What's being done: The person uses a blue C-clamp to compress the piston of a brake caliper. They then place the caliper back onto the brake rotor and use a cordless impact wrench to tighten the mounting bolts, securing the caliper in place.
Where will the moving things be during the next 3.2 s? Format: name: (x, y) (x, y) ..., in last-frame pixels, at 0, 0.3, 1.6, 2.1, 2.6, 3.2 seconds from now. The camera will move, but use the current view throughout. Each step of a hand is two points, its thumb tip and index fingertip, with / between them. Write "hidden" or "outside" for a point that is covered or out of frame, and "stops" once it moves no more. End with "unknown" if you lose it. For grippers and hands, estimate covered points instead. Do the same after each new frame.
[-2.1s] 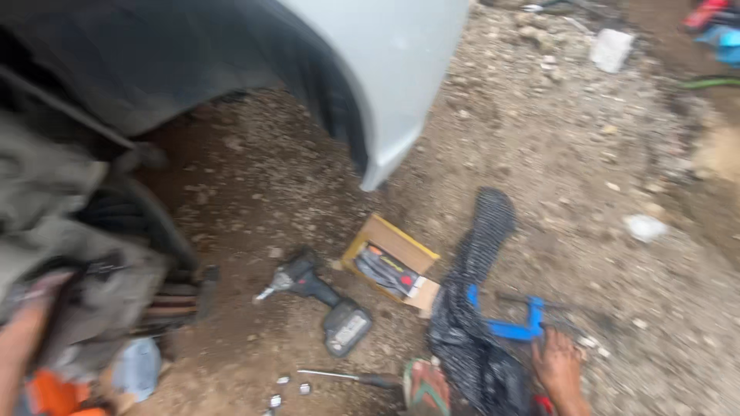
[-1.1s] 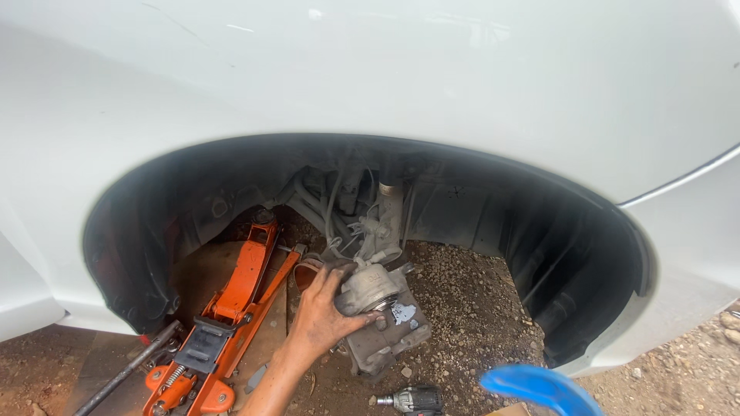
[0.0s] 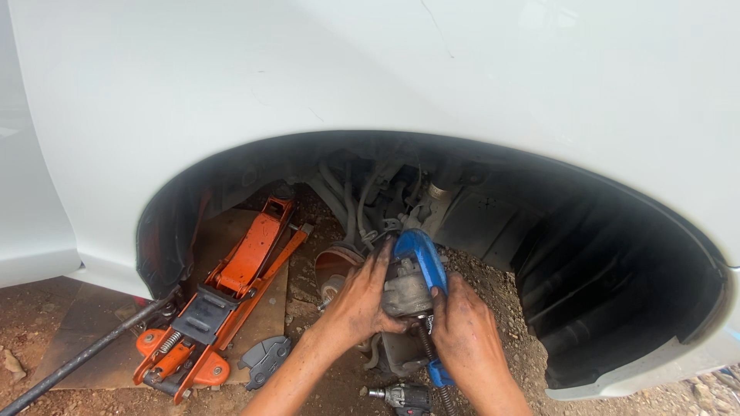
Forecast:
blue C-clamp: (432, 289) (430, 288) (435, 312) (436, 309) (410, 313) (374, 307)
grey metal brake caliper: (407, 310) (407, 311) (429, 319) (431, 318) (429, 321) (418, 308)
left hand: (413, 337)/(390, 241) (417, 337)/(404, 232) (421, 333)/(415, 232) (425, 334)/(417, 233) (417, 332)/(408, 231) (400, 336)/(401, 256)

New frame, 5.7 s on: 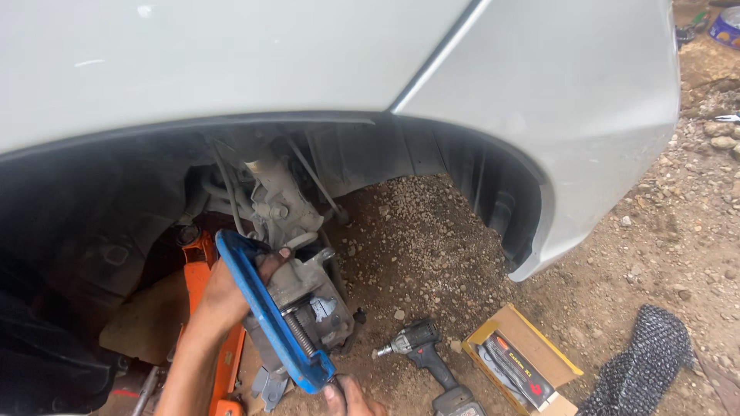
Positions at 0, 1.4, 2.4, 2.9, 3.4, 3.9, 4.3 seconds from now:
blue C-clamp: (268, 314) (246, 333) (252, 328) (254, 324) (254, 309) (258, 303) (260, 300)
grey metal brake caliper: (303, 298) (289, 304) (289, 304) (294, 297) (290, 292) (297, 288) (296, 287)
left hand: (289, 257)/(253, 287) (232, 232)/(236, 248) (237, 226)/(247, 249) (219, 220)/(235, 247) (208, 219)/(221, 239) (214, 210)/(230, 235) (217, 205)/(234, 233)

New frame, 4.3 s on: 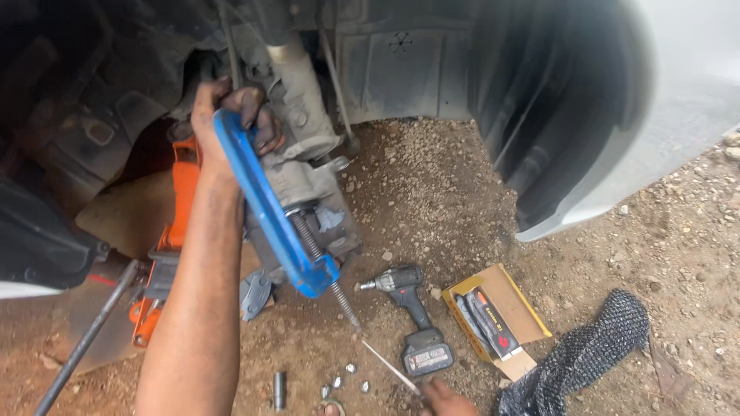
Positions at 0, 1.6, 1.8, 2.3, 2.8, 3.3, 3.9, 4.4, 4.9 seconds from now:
blue C-clamp: (262, 208) (271, 202) (269, 204) (263, 209) (288, 202) (292, 199) (302, 162) (296, 156) (298, 150)
grey metal brake caliper: (303, 202) (241, 219) (241, 220) (234, 223) (259, 216) (293, 214) (295, 214) (303, 216) (310, 225)
black-handled screwdriver: (407, 382) hidden (256, 399) (337, 363) (413, 289) (410, 287) (406, 285) (432, 269) (440, 296)
left hand: (229, 90)/(244, 129) (200, 89)/(206, 131) (198, 90)/(201, 133) (198, 94)/(196, 140) (229, 84)/(230, 121) (217, 74)/(236, 121) (183, 102)/(211, 151) (192, 143)/(226, 149) (380, 175)/(319, 164)

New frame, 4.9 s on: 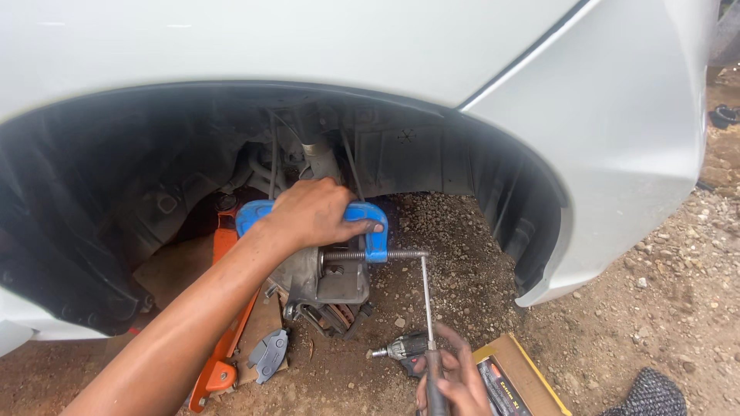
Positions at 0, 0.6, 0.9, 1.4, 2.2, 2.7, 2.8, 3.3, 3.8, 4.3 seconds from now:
blue C-clamp: (314, 216) (309, 224) (311, 227) (314, 232) (318, 226) (314, 224) (315, 228) (315, 235) stops
grey metal brake caliper: (320, 275) (322, 278) (325, 279) (326, 281) (330, 280) (330, 278) (331, 280) stops
black-handled screwdriver: (431, 344) (467, 287) (451, 215) (429, 182) (413, 291) (445, 340) (457, 320) (442, 193) (417, 194) (397, 271)
left hand: (377, 236)/(330, 227) (369, 237)/(333, 227) (368, 243)/(350, 219) (368, 246)/(354, 222) (379, 243)/(347, 228) (379, 238)/(342, 225) (379, 239)/(343, 227) (373, 246)/(351, 227) stops
right hand: (430, 378)/(435, 337) (441, 310)/(442, 276) (443, 224)/(438, 223) (422, 151)/(428, 154) (421, 310)/(408, 305) outside/(475, 386) (471, 415)/(481, 349) (455, 121)/(439, 168) (404, 148)/(403, 158) (395, 254)/(387, 266)

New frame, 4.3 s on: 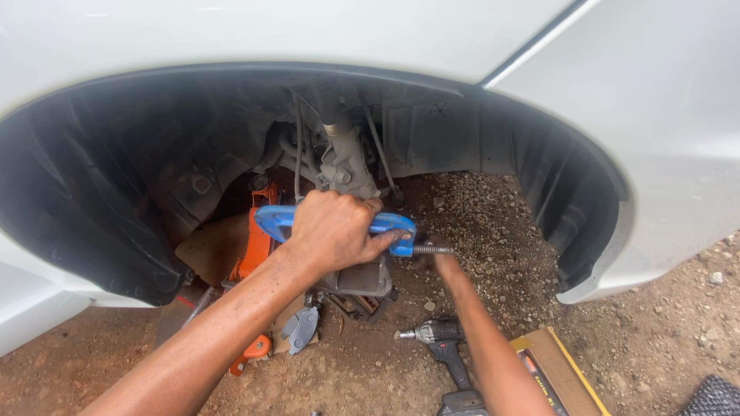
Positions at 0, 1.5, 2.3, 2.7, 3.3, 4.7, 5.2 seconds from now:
blue C-clamp: (335, 224) (334, 220) (340, 225) (340, 227) (341, 234) (337, 240) (334, 225)
grey metal brake caliper: (349, 274) (355, 268) (360, 264) (365, 262) (359, 271) stops
black-handled screwdriver: (425, 257) (482, 196) (452, 149) (446, 147) (451, 146) (432, 168) (475, 318)
left hand: (395, 239)/(372, 218) (394, 231)/(373, 207) (399, 237)/(371, 224) (401, 241)/(373, 228) (402, 251)/(379, 237) (405, 246)/(378, 235) (404, 222)/(367, 219)
right hand: (424, 239)/(416, 251) (492, 92)/(453, 142) (442, 85)/(444, 99) (441, 82)/(435, 104) (448, 78)/(460, 88) (441, 74)/(439, 95) (562, 339)/(514, 325)

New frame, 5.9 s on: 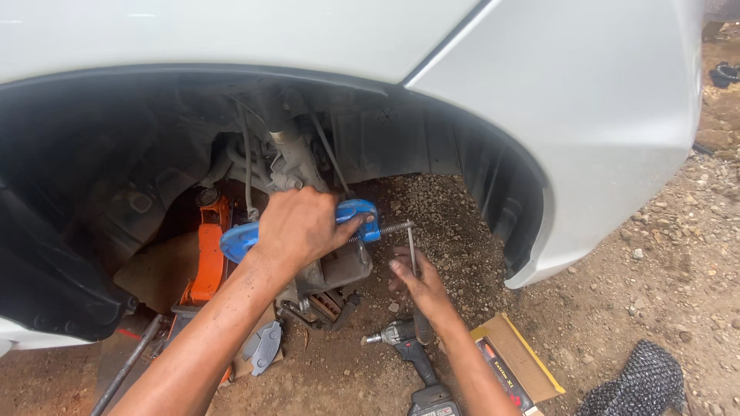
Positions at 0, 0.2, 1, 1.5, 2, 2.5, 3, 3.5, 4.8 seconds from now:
blue C-clamp: (301, 225) (299, 218) (293, 218) (297, 225) (282, 243) (283, 247) (282, 248) (281, 245) (275, 244)
grey metal brake caliper: (328, 263) (329, 261) (313, 268) (315, 274) (298, 292) (295, 294) (294, 296) (293, 294) (299, 288)
black-handled screwdriver: (416, 289) (411, 286) (406, 316) stops
left hand: (356, 231)/(327, 228) (354, 222)/(325, 219) (350, 205)/(321, 209) (355, 232)/(300, 237) (337, 276)/(288, 254) (338, 279)/(282, 259) (331, 274)/(300, 256) (331, 273)/(302, 252) (332, 263)/(292, 245)
right hand: (393, 274)/(395, 257) (389, 251)/(390, 240) (353, 270)/(354, 254) (343, 278)/(360, 252) (370, 293)/(356, 284) (395, 279)/(390, 276) (403, 262)/(394, 283) (392, 265)/(386, 286) (324, 303)/(339, 286)

